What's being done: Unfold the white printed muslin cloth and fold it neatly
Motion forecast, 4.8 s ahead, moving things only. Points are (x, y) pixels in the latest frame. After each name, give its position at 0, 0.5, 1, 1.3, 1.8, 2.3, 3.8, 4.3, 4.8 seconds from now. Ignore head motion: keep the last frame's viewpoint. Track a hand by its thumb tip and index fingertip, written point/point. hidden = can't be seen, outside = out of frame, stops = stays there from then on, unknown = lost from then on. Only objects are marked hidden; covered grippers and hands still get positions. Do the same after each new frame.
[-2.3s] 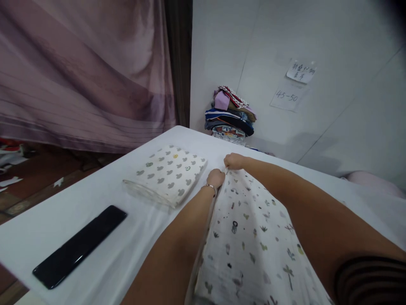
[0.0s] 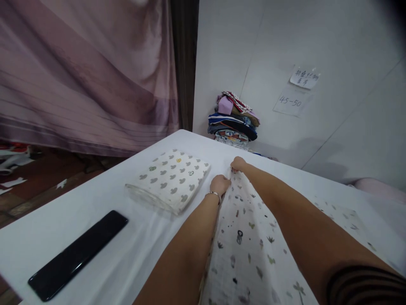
white printed muslin cloth: (265, 237) (265, 237) (265, 236) (263, 236) (304, 240) (327, 271) (318, 271) (293, 243) (325, 274)
left hand: (228, 183)/(227, 182) (228, 184)/(228, 184) (228, 183)/(228, 184) (228, 183)/(227, 184) (229, 181)/(227, 183) (224, 203)/(219, 201) unknown

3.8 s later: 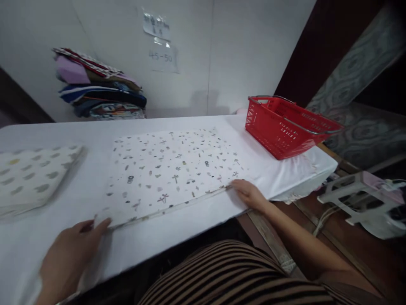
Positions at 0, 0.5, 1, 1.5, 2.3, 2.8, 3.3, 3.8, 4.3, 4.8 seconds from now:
white printed muslin cloth: (174, 167) (174, 165) (177, 166) (182, 165) stops
right hand: (237, 190)/(229, 186) (250, 173)/(254, 177) (251, 172)/(252, 173) (223, 189)/(220, 189) (223, 188)/(219, 189) (219, 189)/(215, 187) (221, 187)/(216, 188) (223, 194)/(217, 194) (224, 189)/(217, 187) (225, 188)/(217, 187)

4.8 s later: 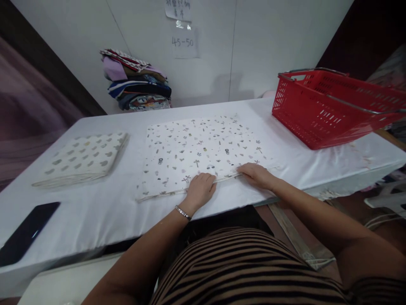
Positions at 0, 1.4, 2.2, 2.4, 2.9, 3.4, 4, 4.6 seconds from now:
right hand: (244, 174)/(236, 173) (237, 177)/(234, 178) (243, 173)/(236, 172) (243, 174)/(236, 173) (243, 177)/(239, 178) (240, 178)/(240, 179) stops

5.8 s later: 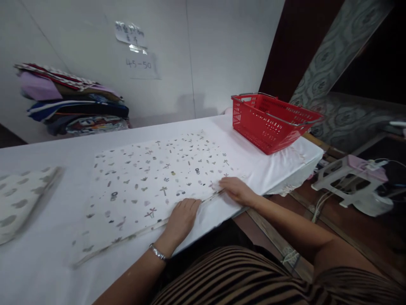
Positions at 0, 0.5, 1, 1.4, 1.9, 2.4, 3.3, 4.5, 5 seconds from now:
white printed muslin cloth: (160, 175) (159, 175) (159, 176) (164, 177) (171, 175) stops
left hand: (192, 208)/(200, 202) (192, 209)/(200, 203) (192, 209)/(200, 203) (200, 207)/(207, 201) (202, 210)/(208, 202) (201, 208)/(204, 204) (119, 245)/(129, 236) (151, 231)/(154, 230) (154, 240)/(156, 231)
right hand: (228, 188)/(220, 186) (240, 174)/(246, 177) (240, 174)/(243, 175) (247, 172)/(245, 169) (227, 183)/(222, 177) (207, 207)/(203, 203) (207, 206)/(205, 205) (192, 212)/(191, 214) (193, 217)/(192, 216)

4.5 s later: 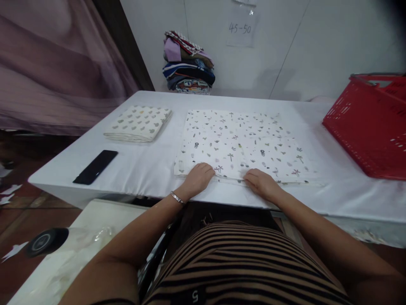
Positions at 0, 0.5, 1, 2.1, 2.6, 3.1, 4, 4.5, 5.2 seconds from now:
left hand: (213, 175)/(213, 175) (213, 181)/(215, 177) (212, 178)/(214, 176) (213, 170)/(214, 171) (214, 174)/(213, 174) (214, 175)/(214, 175) (203, 178)/(209, 176) (207, 180)/(211, 177) (202, 179)/(204, 179)
right hand: (246, 180)/(244, 181) (246, 185)/(243, 183) (252, 184)/(243, 180) (249, 178)/(246, 176) (248, 182)/(244, 181) (249, 185)/(243, 181) (243, 184)/(234, 178) (229, 181)/(223, 178) (216, 183)/(212, 181)

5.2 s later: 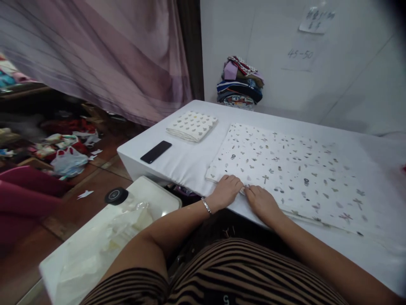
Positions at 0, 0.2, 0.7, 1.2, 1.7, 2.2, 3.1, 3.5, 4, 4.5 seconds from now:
left hand: (237, 187)/(238, 187) (224, 180)/(227, 180) (208, 175)/(215, 176) (200, 176)/(199, 178) (201, 179)/(201, 180) (203, 177)/(203, 179) (203, 177)/(201, 173) (204, 177)/(202, 171) (205, 175)/(203, 172) (202, 177)/(201, 173)
right hand: (249, 195)/(245, 192) (247, 194)/(243, 192) (234, 191)/(231, 189) (232, 190)/(226, 185) (217, 187)/(218, 183) (208, 180)/(210, 177) (208, 180)/(207, 178) (206, 178)/(207, 178) (208, 175)/(209, 178) (206, 180)/(207, 179)

